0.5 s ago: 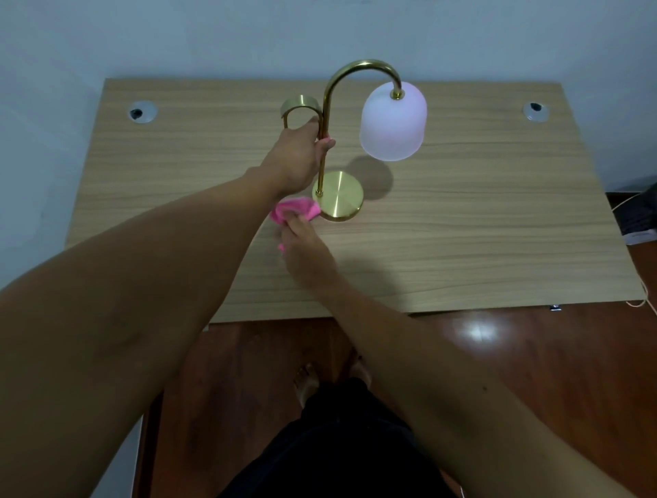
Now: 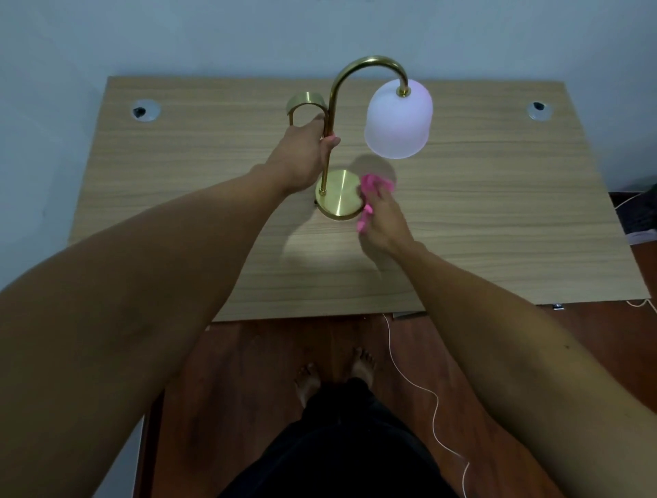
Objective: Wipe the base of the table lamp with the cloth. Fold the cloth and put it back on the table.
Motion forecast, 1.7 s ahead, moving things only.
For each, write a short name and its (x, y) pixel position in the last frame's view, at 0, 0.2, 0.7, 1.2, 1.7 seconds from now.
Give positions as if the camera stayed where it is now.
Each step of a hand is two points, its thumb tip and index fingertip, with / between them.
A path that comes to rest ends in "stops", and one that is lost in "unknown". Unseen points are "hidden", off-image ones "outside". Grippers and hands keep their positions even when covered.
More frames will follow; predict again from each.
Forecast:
pink cloth: (373, 192) (313, 231) (348, 244) (441, 226) (510, 238)
left hand: (335, 135)/(329, 142) (335, 136)/(328, 144) (328, 182)/(339, 216) (426, 203)/(427, 202) (497, 220)/(488, 238)
right hand: (367, 202)/(365, 176) (318, 238)/(307, 228) (352, 220)/(351, 222) (463, 205)/(450, 204) (538, 213)/(523, 209)

